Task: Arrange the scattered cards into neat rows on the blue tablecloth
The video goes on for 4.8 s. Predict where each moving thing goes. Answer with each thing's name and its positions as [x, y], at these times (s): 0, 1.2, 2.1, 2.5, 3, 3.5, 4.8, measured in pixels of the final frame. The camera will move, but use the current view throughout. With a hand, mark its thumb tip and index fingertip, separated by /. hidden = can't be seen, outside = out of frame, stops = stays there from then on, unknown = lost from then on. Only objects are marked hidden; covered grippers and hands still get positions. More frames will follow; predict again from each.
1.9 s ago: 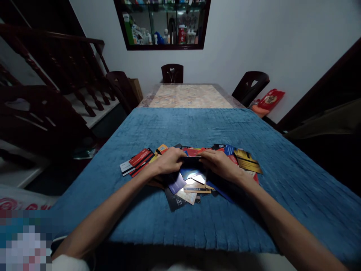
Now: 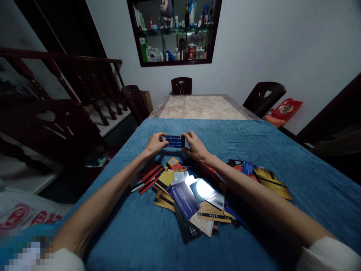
left hand: [167, 144]/[169, 138] [164, 144]/[166, 141] [165, 145]/[167, 143] [165, 146]/[167, 140] [171, 153]/[173, 148] [180, 172]/[179, 170] [178, 178]/[181, 174]
right hand: [183, 149]/[180, 138] [174, 149]/[174, 141] [175, 149]/[175, 141] [179, 148]/[177, 143] [183, 159]/[180, 158] [185, 173]/[183, 171] [182, 177]/[183, 175]

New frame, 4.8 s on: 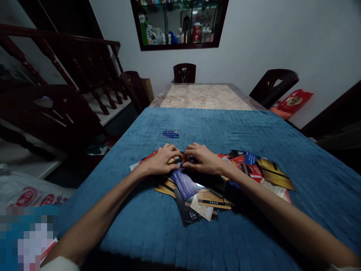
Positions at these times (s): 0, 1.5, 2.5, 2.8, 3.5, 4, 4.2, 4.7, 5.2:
pale lavender card: hidden [189, 165] [184, 161] [187, 157] [186, 151] [186, 147] [186, 146] [185, 146] [183, 148]
purple card with white text: [185, 183] [206, 164] hidden hidden hidden hidden hidden hidden hidden
left hand: [179, 166]/[182, 162] [186, 176]/[189, 163] [180, 166]/[183, 159] [180, 159]/[181, 163] [177, 152]/[178, 158] [179, 154]/[184, 156] [178, 154]/[182, 156] [183, 149]/[186, 147] [179, 150]/[182, 148]
right hand: [182, 166]/[184, 163] [219, 162]/[213, 158] [194, 166]/[187, 160] [196, 161]/[187, 160] [196, 153]/[193, 157] [193, 144]/[191, 145] [193, 143]/[189, 142] [191, 145]/[185, 143] [190, 147]/[185, 139]

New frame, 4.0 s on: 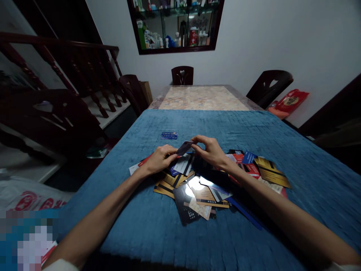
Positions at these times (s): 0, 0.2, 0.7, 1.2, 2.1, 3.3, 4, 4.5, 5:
pale lavender card: [184, 148] [184, 147] [184, 147] [181, 149] [181, 144] [171, 120] stops
left hand: [178, 155]/[182, 157] [177, 155]/[181, 157] [181, 150]/[183, 148] [177, 150]/[180, 149] [174, 148]/[174, 139] [165, 128]/[169, 123] stops
right hand: [191, 145]/[188, 146] [191, 144]/[187, 142] [189, 145]/[183, 143] [188, 148]/[182, 140] [190, 150]/[186, 139] [178, 129]/[176, 122] stops

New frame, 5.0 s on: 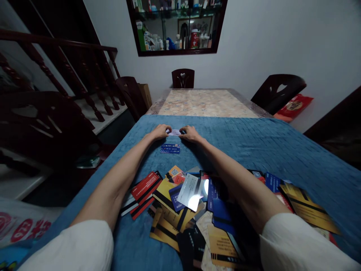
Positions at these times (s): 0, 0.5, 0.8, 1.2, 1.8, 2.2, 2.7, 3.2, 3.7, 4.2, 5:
silver card with black stripe: [191, 191] [191, 191] [191, 191] [191, 191] [192, 198] [191, 197] [191, 195] [191, 184] [189, 181] [189, 181] [187, 176]
left hand: [167, 135]/[171, 133] [166, 135]/[170, 132] [170, 143]/[174, 141] [180, 166]/[184, 164] [189, 190]/[189, 189] [198, 211]/[190, 195] [189, 205]/[190, 198] [183, 190]/[186, 194] [175, 182]/[183, 185] [176, 181]/[186, 176] [172, 175]/[181, 170]

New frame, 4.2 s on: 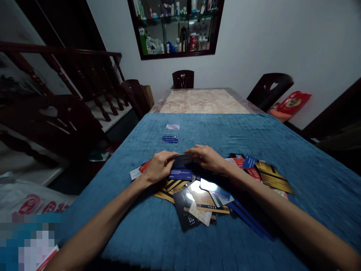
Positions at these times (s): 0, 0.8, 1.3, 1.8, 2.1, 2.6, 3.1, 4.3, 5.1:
silver card with black stripe: [183, 160] [182, 157] [180, 154] [180, 150] [177, 143] [173, 128] stops
left hand: [173, 159]/[181, 156] [170, 157]/[177, 153] [171, 154]/[177, 147] [172, 157]/[177, 142] [169, 148]/[174, 138] [167, 133]/[169, 128] [167, 129]/[169, 126] [167, 129]/[171, 127] [169, 131]/[172, 131]
right hand: [191, 156]/[183, 155] [189, 162]/[183, 150] [190, 157]/[184, 149] [189, 156]/[184, 146] [184, 149]/[181, 139] [180, 133]/[178, 129] [179, 129]/[178, 126] [179, 129]/[177, 127] [183, 130]/[179, 130]

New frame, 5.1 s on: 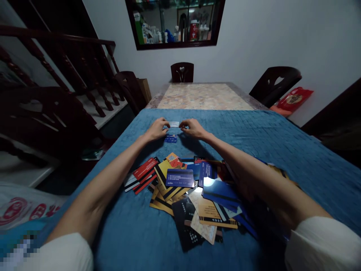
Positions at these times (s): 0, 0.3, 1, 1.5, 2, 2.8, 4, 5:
red card with white lettering: [146, 169] [146, 169] [151, 163] [146, 170] [149, 170] [150, 165] [150, 161] [152, 149]
left hand: [167, 130]/[170, 129] [171, 138]/[174, 137] [157, 166]/[158, 159] [149, 180]/[145, 175] [145, 182]/[144, 178] [139, 171]/[142, 176] [136, 163]/[144, 162] [142, 155]/[144, 145]
right hand: [183, 129]/[178, 128] [184, 136]/[180, 137] [165, 162]/[159, 160] [154, 175]/[150, 170] [161, 174]/[156, 171] [156, 168]/[154, 170] [160, 163]/[150, 154] [162, 152]/[157, 145]

